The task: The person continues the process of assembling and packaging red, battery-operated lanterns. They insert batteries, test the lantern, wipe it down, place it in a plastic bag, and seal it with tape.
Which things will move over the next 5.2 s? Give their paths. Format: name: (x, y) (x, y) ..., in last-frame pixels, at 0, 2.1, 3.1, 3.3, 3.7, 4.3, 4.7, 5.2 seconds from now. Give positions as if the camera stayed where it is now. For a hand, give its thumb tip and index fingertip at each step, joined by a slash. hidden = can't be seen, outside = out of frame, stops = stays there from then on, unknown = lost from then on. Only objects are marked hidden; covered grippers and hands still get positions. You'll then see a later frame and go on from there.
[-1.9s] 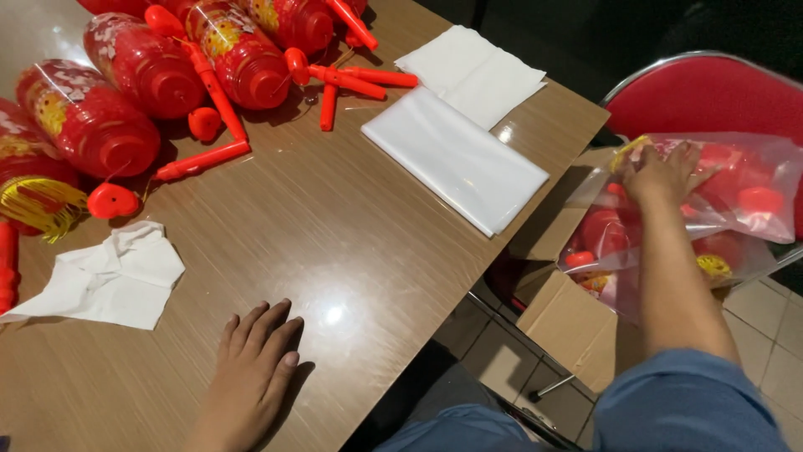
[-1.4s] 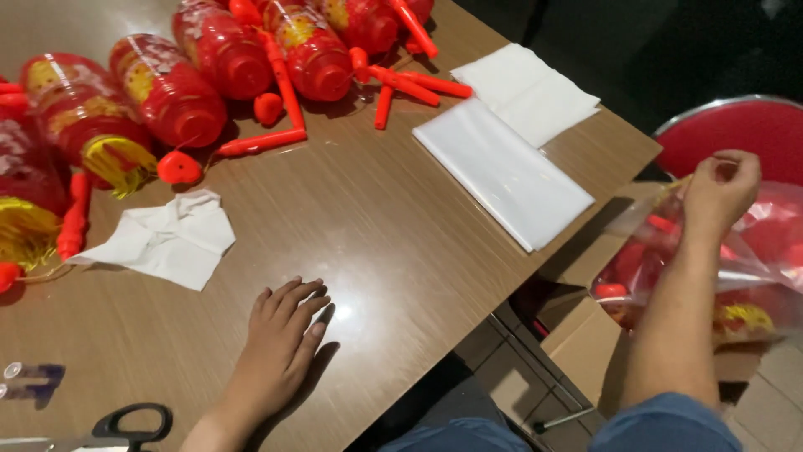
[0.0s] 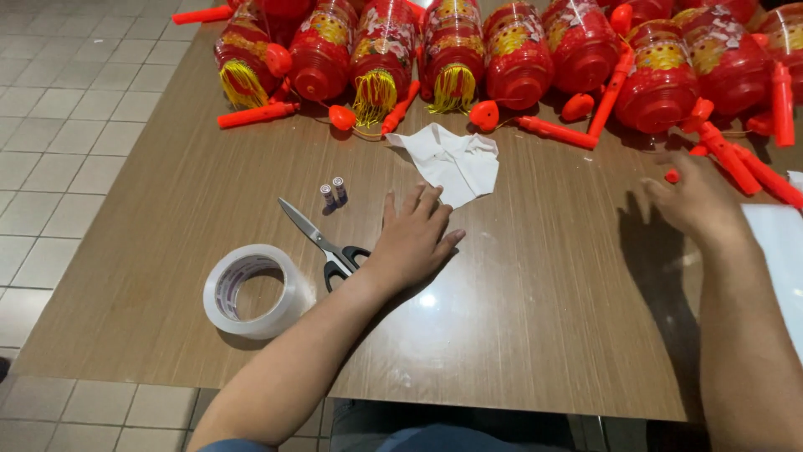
empty clear plastic bag: (780, 257) hidden hidden hidden (659, 165) (693, 181) (691, 199) (691, 199)
left hand: (460, 233)/(445, 213) (468, 237)/(455, 192) (461, 226)/(475, 231) (462, 230)/(478, 236) (464, 237)/(476, 243) (478, 271)/(471, 242) (425, 253)/(413, 222) (411, 251)/(395, 231)

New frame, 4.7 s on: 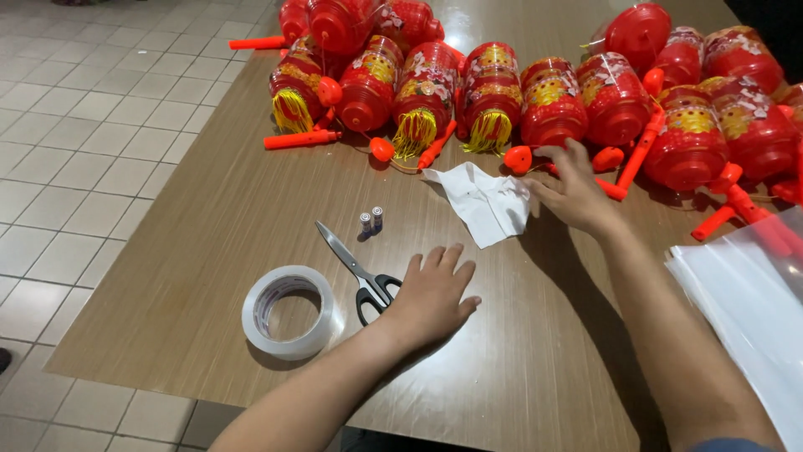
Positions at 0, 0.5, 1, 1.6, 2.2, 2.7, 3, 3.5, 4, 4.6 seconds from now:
red lantern with yellow tassel: (343, 23) (343, 23) outside outside outside outside (534, 171) (550, 274) (528, 245) (507, 248)
red lantern handle tube: (301, 139) (301, 139) (301, 139) (296, 135) (326, 69) (451, 80) (581, 235) (574, 309) (553, 292) (592, 254)
red handle cap on string: hidden hidden hidden hidden (338, 37) (451, 40) (577, 194) (573, 280) (538, 259) (569, 227)
left hand: (476, 299)/(469, 265) (460, 293)/(448, 270) (461, 313)/(454, 277) (461, 322)/(459, 273) (458, 312)/(455, 275) (464, 285)/(462, 260) (486, 265)/(460, 222) (520, 262)/(488, 203) (511, 214)/(485, 198) (534, 209)/(465, 192)
right hand: (527, 186)/(535, 155) (368, 76)/(375, 74) (320, 64)/(327, 72) (317, 44)/(319, 52) outside outside (614, 44)/(609, 41) (636, 181)/(618, 179) (547, 305)/(555, 258) (602, 267)/(599, 253)

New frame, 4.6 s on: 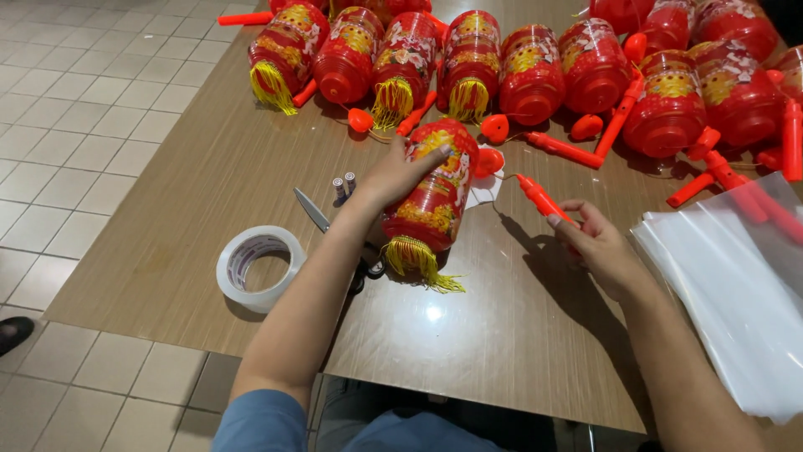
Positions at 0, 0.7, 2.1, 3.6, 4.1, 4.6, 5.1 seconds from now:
red lantern with yellow tassel: (432, 186) (425, 187) (414, 163) stops
red lantern handle tube: (550, 211) (526, 220) (532, 252) (519, 244) (518, 244) (524, 249) (516, 239)
red handle cap on string: (526, 183) (503, 202) (508, 243) (490, 229) (484, 231) (491, 233) (489, 223)
left hand: (462, 150)/(415, 144) (409, 148)/(410, 167) (518, 257)/(520, 239) (507, 249)/(501, 227) (502, 238)/(477, 239) (506, 242)/(493, 230) (507, 244)/(499, 219)
right hand: (554, 221)/(555, 209) (528, 236)/(524, 230) (540, 262)/(538, 267) (518, 261)/(520, 240) (511, 254)/(508, 238) (513, 259)/(513, 241) (505, 249)/(500, 228)

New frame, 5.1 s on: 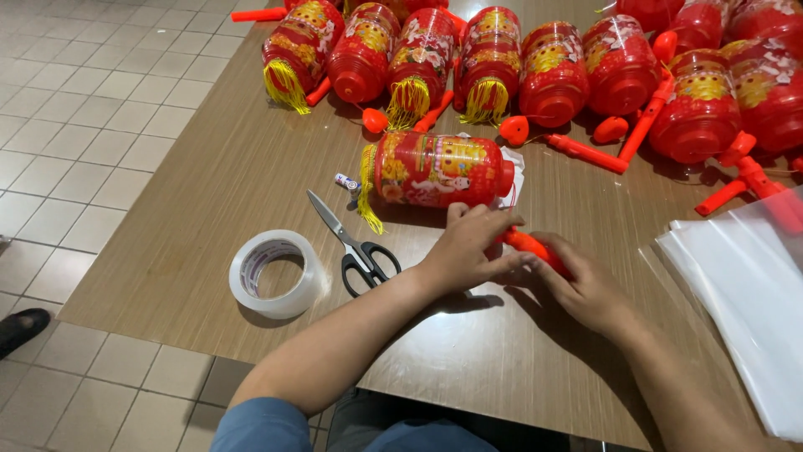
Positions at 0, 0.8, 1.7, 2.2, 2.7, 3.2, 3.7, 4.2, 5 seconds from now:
red lantern handle tube: (537, 251) (560, 252) (569, 255) (573, 258) (571, 259) (567, 254) (567, 250) (560, 254) (560, 255)
red handle cap on string: (509, 235) (511, 267) (504, 286) stops
roll of clear tape: (276, 274) (276, 274) (276, 274) (276, 274) (276, 274) (266, 256) (276, 232) (259, 233) (259, 233)
left hand: (529, 258)/(519, 231) (523, 276)/(511, 262) (529, 262)/(499, 264) (521, 246)/(512, 237) (297, 326)/(273, 272) (283, 290)/(275, 280) (309, 239)/(282, 236) (330, 189)/(337, 151) (323, 183)/(326, 174)
right hand: (525, 262)/(521, 240) (538, 263)/(549, 240) (549, 250)/(552, 265) (555, 252)/(559, 270) (554, 256)/(564, 277) (549, 247)/(559, 269) (545, 246)/(550, 264) (538, 248)/(546, 265) (536, 248)/(545, 266)

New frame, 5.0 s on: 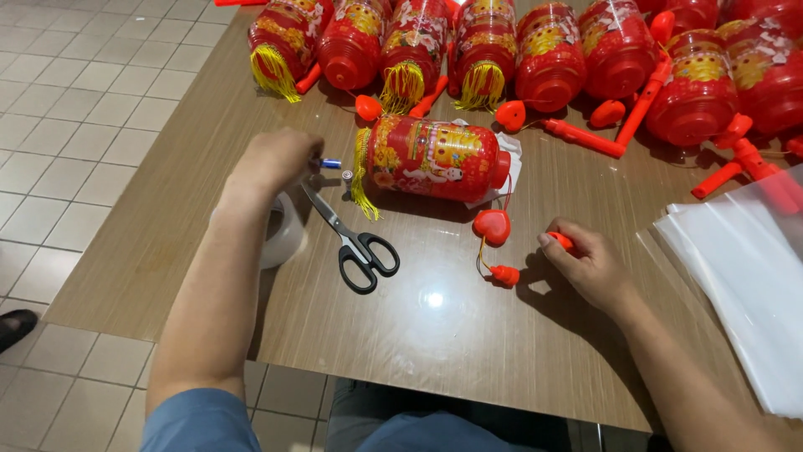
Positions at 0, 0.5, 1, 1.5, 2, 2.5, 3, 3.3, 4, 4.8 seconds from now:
red lantern handle tube: (562, 242) (510, 239) (484, 209) (478, 215) (469, 224) (476, 222) (477, 232) (477, 228) (477, 220) (470, 221)
blue and white AA battery: (327, 163) (443, 185) (438, 190) (454, 209) (474, 190) (488, 176) (486, 187) hidden hidden hidden
blue and white AA battery: (348, 181) (348, 181) (348, 181) (348, 181) (348, 181) (348, 181) (339, 168) (334, 161) (451, 191) (475, 205)
left hand: (318, 172)/(320, 163) (435, 200)/(435, 173) (438, 203)/(438, 176) (455, 222)/(461, 198) (456, 224)/(464, 197) (315, 103)/(317, 96) (343, 178)/(343, 180) (346, 175)/(331, 170) (450, 206)/(452, 181) (463, 217)/(459, 151)
right hand: (538, 236)/(546, 254) (500, 250)/(495, 233) (482, 219)/(466, 196) (476, 225)/(460, 199) (459, 241)/(443, 217) (482, 220)/(473, 188) (479, 233)/(481, 174) (476, 230)/(479, 181) (472, 233)/(477, 196) (469, 236)/(470, 198)

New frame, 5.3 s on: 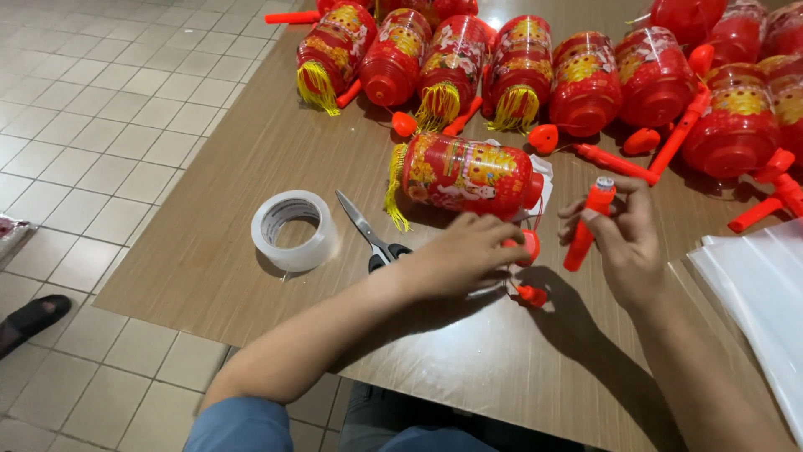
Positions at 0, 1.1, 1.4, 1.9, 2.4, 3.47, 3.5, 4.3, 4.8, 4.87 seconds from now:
red lantern handle tube: (588, 226) (540, 285) (539, 282) (541, 270) (541, 268) (547, 266) (547, 266) (553, 268) stops
red handle cap on string: (532, 295) (502, 273) (498, 268) (498, 253) (499, 251) (507, 251) (507, 251) (507, 246) stops
left hand: (505, 277)/(528, 258) (518, 288)/(512, 271) (517, 273)/(506, 279) (511, 252)/(517, 247) (513, 253)/(514, 255) (513, 266)/(521, 244) (513, 266)/(521, 243) (511, 260)/(518, 239) stops
right hand: (565, 238)/(572, 218) (527, 294)/(527, 269) (526, 296)/(525, 271) (524, 277)/(526, 254) (533, 280)/(534, 256) (539, 277)/(539, 258) (540, 275)/(536, 259) (546, 281)/(547, 260) (542, 284)/(546, 260) (545, 276)/(547, 256)

